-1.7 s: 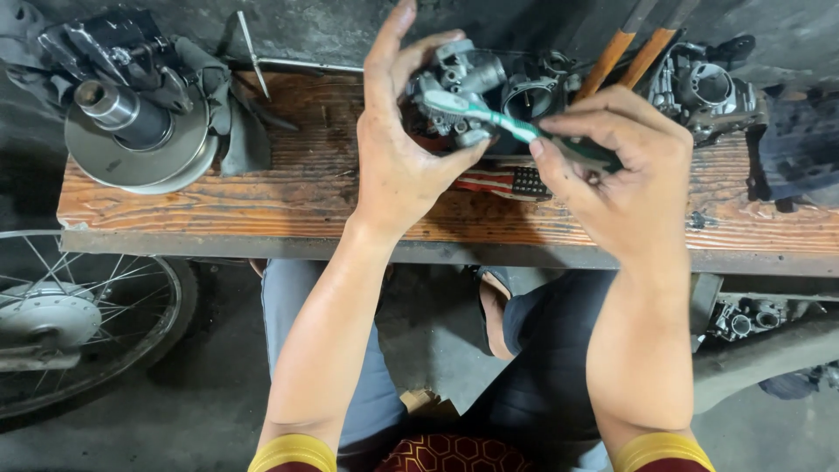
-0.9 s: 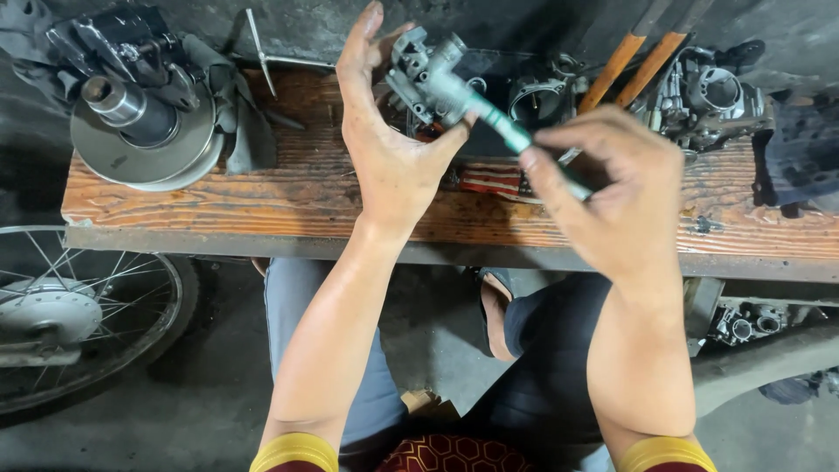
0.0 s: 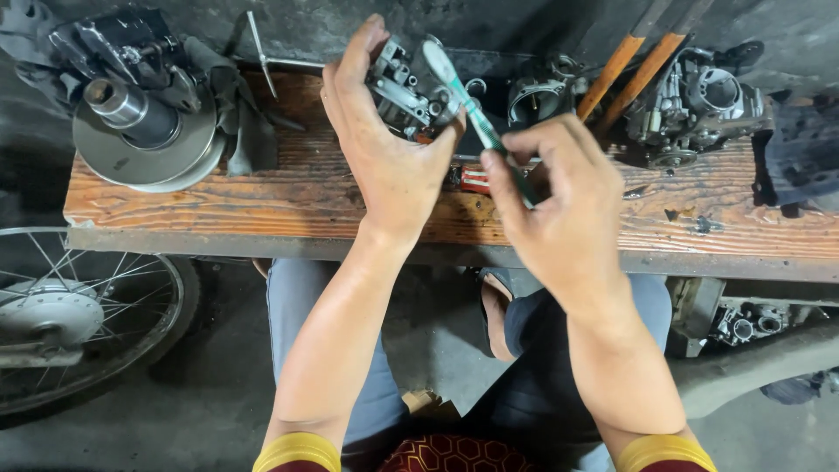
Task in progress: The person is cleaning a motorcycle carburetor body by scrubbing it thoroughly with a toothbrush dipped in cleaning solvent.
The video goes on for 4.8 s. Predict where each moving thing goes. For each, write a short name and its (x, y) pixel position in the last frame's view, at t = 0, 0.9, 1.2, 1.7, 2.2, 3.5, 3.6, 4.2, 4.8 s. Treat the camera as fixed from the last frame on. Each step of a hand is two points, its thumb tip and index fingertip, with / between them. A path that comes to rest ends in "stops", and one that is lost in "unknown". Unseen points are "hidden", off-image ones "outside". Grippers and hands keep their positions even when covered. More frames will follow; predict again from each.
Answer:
silver carburetor body: (409, 94) (437, 92) (451, 98) (456, 100) (460, 103) (452, 93) (458, 91) (465, 98) (470, 102)
green and white toothbrush: (480, 121) (482, 124) (519, 100) (530, 95) (530, 98) (543, 106) (572, 93) stops
left hand: (458, 106)/(375, 30) (491, 111)/(358, 14) (497, 118)/(378, 19) (488, 126)/(405, 23) (488, 118)/(426, 26) (496, 129)/(443, 43) (491, 126)/(442, 45) (484, 127)/(455, 40) (491, 126)/(467, 36)
right hand: (491, 152)/(508, 154) (494, 149)/(508, 139) (521, 125)/(543, 115) (531, 119)/(554, 112) (534, 124)/(553, 116) (553, 127)/(569, 116) (574, 104)/(595, 98) (572, 106)/(593, 90) (571, 100)/(590, 88)

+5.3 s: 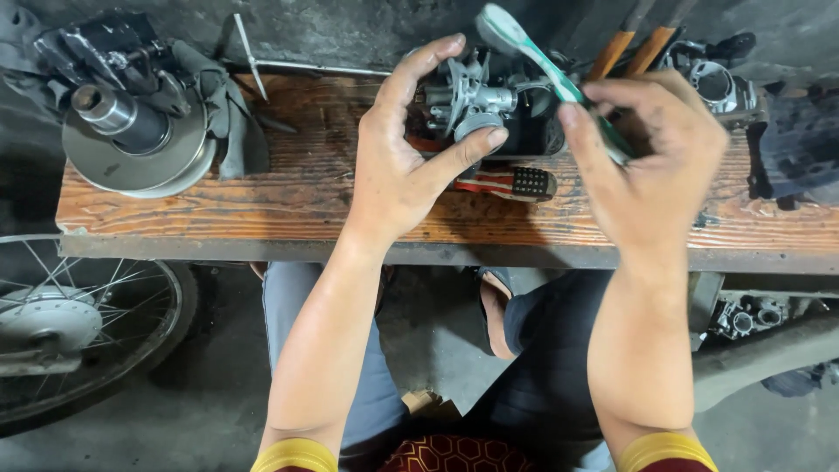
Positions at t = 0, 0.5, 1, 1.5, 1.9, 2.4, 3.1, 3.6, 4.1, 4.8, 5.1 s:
silver carburetor body: (469, 100) (458, 95) (446, 88) (427, 67) (444, 73) (440, 77) (446, 90) (436, 84) (425, 79) (428, 72) (431, 73)
green and white toothbrush: (561, 84) (563, 89) (564, 88) (534, 124) (549, 84) (546, 96) (529, 114) (549, 92) (546, 113) (538, 111) (549, 111)
left hand: (495, 133)/(456, 46) (447, 94)/(447, 41) (423, 82)/(439, 34) (409, 79)/(404, 44) (400, 74)/(414, 60) (388, 64)/(409, 69) (405, 68)/(417, 81) (385, 55)/(439, 65) (371, 54)/(425, 49) (394, 68)/(398, 60) (404, 78)/(405, 72)
right hand: (569, 102)/(582, 91) (574, 103)/(586, 97) (573, 107)/(584, 96) (537, 155)/(546, 146) (552, 112)/(566, 112) (554, 122)/(573, 111) (534, 131)/(551, 121) (554, 107)/(574, 101) (552, 121)/(570, 116) (534, 116)/(562, 110) (544, 121)/(574, 107)

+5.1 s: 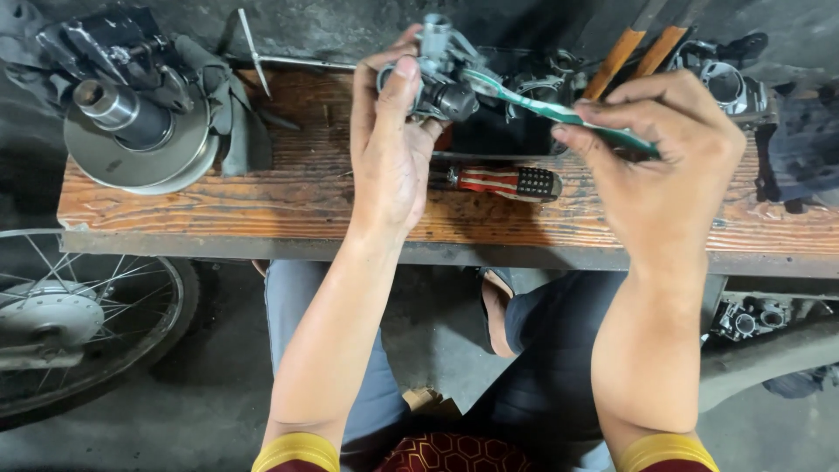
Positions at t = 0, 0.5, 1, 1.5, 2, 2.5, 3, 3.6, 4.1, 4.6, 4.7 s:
silver carburetor body: (437, 73) (426, 71) (407, 61) (457, 94) (441, 90) (441, 91) (443, 85) (402, 95) (411, 95) stops
green and white toothbrush: (556, 113) (542, 114) (606, 75) (541, 95) (533, 130) (556, 99) (593, 80) (533, 133) (535, 134) (575, 130) (575, 130)
left hand: (409, 78)/(410, 71) (394, 73)/(398, 64) (369, 66)/(378, 55) (432, 94)/(434, 81) (399, 83)/(418, 70) (393, 66)/(426, 65) (415, 89)/(439, 59) (360, 62)/(410, 65) (367, 71)/(390, 58) (385, 74)/(377, 69) (383, 78)/(374, 70)
right hand: (550, 122)/(581, 109) (539, 123)/(562, 110) (612, 95)/(631, 85) (543, 111)/(564, 105) (538, 146)/(554, 135) (566, 119)/(584, 108) (595, 95)/(615, 86) (536, 142)/(545, 126) (526, 138)/(533, 121) (451, 175)/(479, 78) (438, 164)/(477, 59)

